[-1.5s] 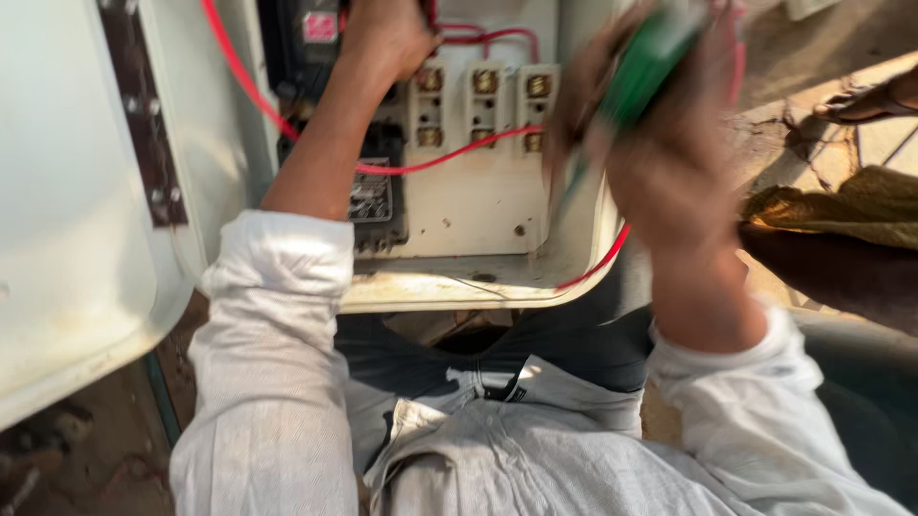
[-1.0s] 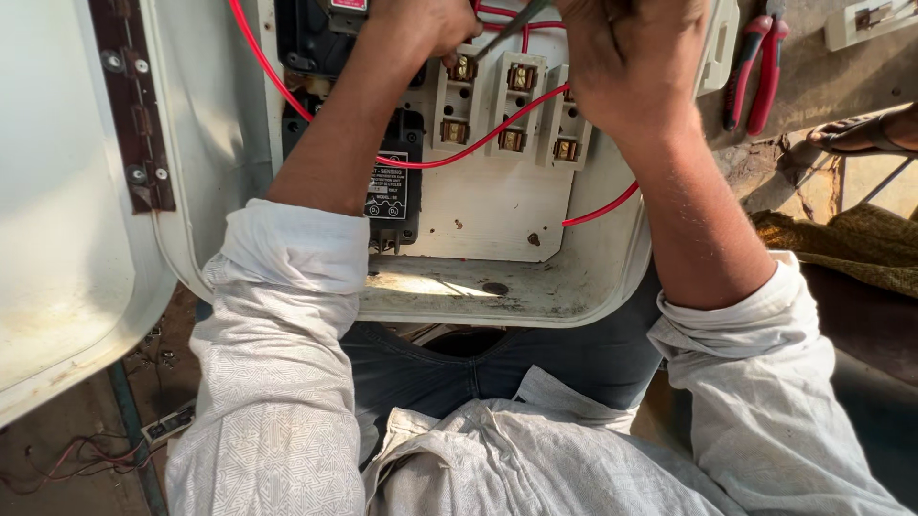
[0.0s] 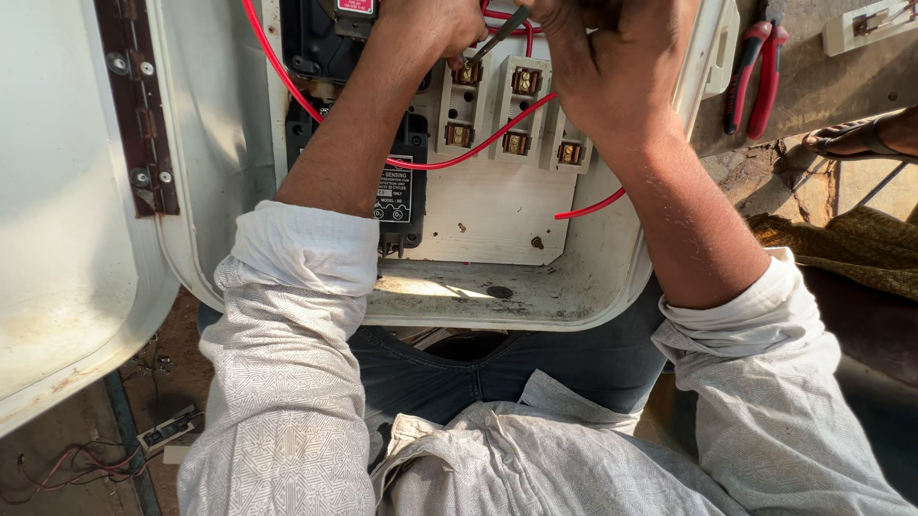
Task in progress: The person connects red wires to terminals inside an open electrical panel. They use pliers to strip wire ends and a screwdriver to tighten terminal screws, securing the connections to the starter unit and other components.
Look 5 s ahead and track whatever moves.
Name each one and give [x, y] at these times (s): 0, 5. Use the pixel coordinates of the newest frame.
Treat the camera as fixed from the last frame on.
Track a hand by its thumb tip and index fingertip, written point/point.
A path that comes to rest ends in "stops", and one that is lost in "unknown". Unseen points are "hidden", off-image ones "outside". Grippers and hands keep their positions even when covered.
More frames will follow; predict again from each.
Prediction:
green-handled screwdriver: [519, 17] outside
long red wire: [409, 166] [340, 9]

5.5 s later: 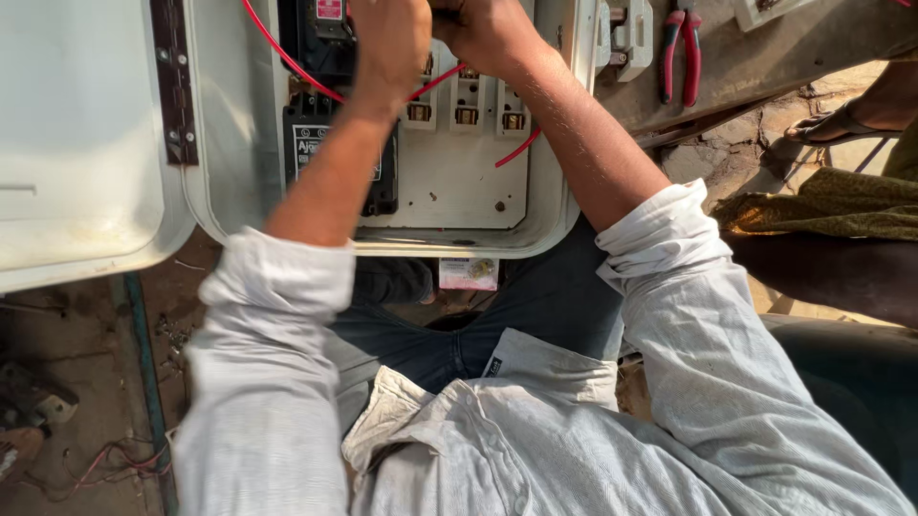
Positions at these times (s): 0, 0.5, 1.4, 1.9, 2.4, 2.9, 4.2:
long red wire: [318, 86] [344, 132] [275, 124] [223, 231] [290, 228] [259, 94] [293, 49]
left hand: outside [322, 18]/outside outside [214, 8]/outside [286, 409]/[279, 389] [250, 233]/[241, 199] [421, 2]/[421, 6]
right hand: [425, 30]/[417, 19] [654, 29]/[648, 46] [521, 99]/[500, 68] outside outside outside [467, 67]/[467, 61]

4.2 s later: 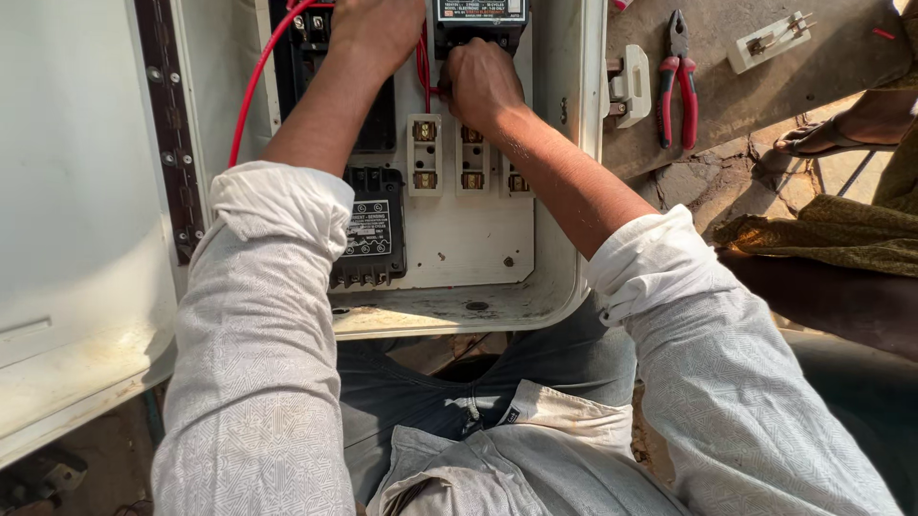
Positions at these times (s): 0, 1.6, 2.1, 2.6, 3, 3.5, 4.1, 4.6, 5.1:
long red wire: [258, 69] [281, 52] [252, 133] outside outside outside [263, 87] [272, 76] [291, 119]
left hand: [404, 17]/[404, 21] [420, 4]/[416, 15] unknown
right hand: [455, 91]/[455, 85] [432, 87]/[448, 80] [422, 68]/[438, 76] [426, 62]/[440, 68] [427, 65]/[434, 77] [419, 69]/[432, 76] [464, 11]/[474, 4] outside outside

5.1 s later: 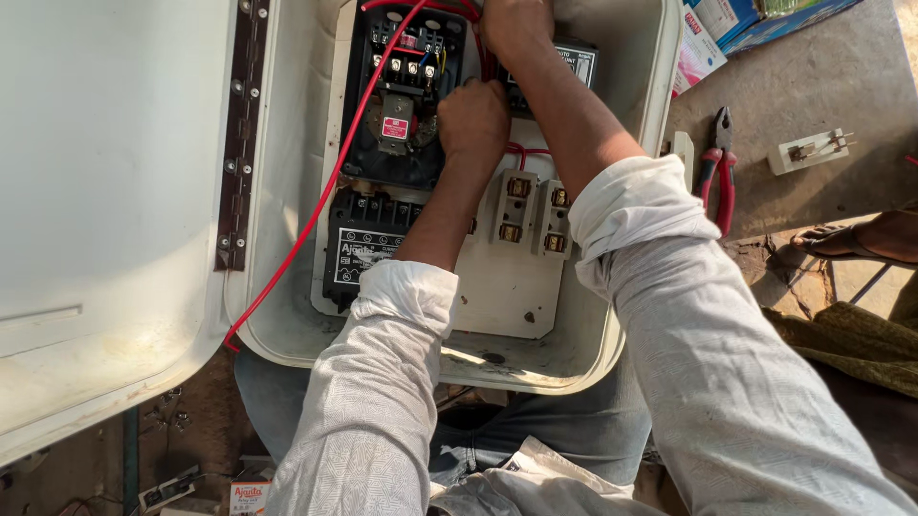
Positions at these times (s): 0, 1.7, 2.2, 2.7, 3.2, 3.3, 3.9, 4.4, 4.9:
long red wire: [344, 151] [343, 151] [326, 124] [498, 12] outside outside outside outside outside
red-handled pliers: [719, 163] [719, 163] [719, 163] [720, 152] [811, 46] [784, 20] outside outside outside
left hand: [491, 94]/[491, 101] [492, 95]/[490, 111] [483, 64]/[480, 82] outside outside outside outside outside outside
right hand: [489, 10]/[498, 12] [488, 28]/[502, 29] [704, 126]/[718, 133] [700, 185]/[723, 175] [812, 88]/[796, 94] [800, 40]/[755, 45] outside outside outside

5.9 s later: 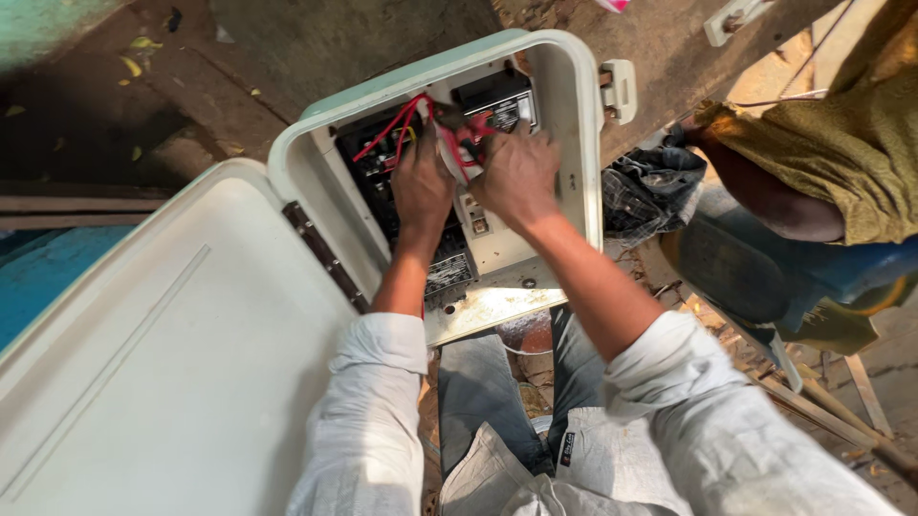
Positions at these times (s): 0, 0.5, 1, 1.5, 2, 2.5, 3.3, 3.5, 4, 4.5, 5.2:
long red wire: [406, 118] [430, 103] [430, 97] [409, 123] [374, 128] [377, 120] [384, 122] [385, 125] [387, 126] [389, 126] [424, 125]
red-handled pliers: [462, 132] [661, 135] [657, 87] [657, 87] [657, 87] [657, 87] [657, 87] [657, 87] [657, 87] [657, 87] [715, 111]
left hand: [434, 158]/[427, 120] [399, 127]/[400, 108] [404, 136]/[410, 105] [407, 137]/[392, 119] [362, 159]/[361, 154] [353, 166]/[361, 125] [385, 138]/[379, 135] [382, 145]/[375, 149] [382, 147]/[377, 155] [381, 154]/[374, 167] [410, 167]/[403, 172]
right hand: [483, 182]/[491, 154] [642, 178]/[652, 161] [505, 126]/[504, 103] [428, 97]/[447, 96] [432, 100]/[449, 96] [436, 107]/[434, 98] [441, 106]/[436, 101] [439, 103]/[437, 101] [440, 105]/[439, 104] [614, 130]/[628, 117] [686, 163]/[682, 159]

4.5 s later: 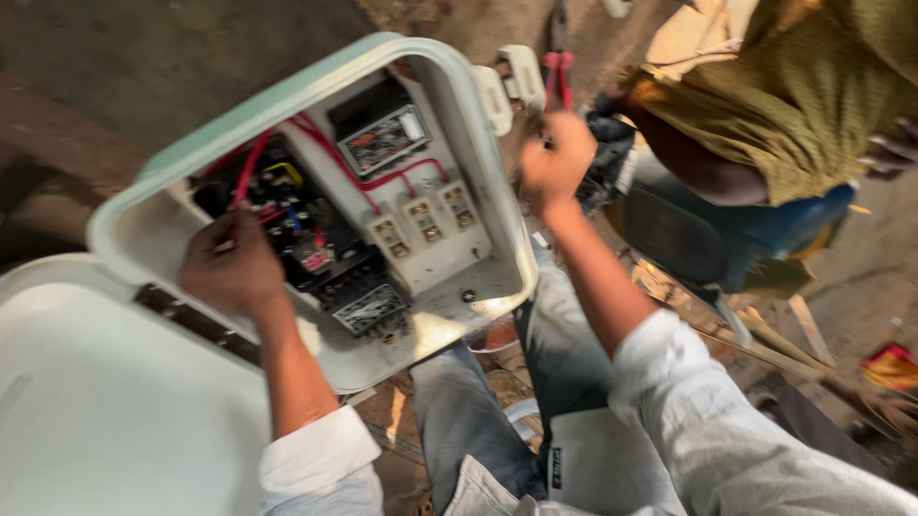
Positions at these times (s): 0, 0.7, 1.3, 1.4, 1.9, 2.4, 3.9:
long red wire: [251, 161] [289, 158] [276, 174] [278, 175] [275, 183] [287, 177] [446, 455]
red-handled pliers: [556, 64] [619, 108] [340, 217] [337, 215] [338, 213] [340, 209] [535, 163]
left hand: [246, 196]/[242, 210] [281, 209]/[275, 215] [279, 223]/[274, 219] [282, 224]/[278, 220] [283, 232]/[280, 231] [281, 226]/[282, 231] [462, 463]/[467, 468]
right hand: [517, 136]/[529, 121] [597, 165]/[592, 162] [394, 254]/[374, 241] [394, 253]/[368, 239] [373, 246]/[362, 210] [388, 243]/[387, 237] [559, 246]/[555, 232]

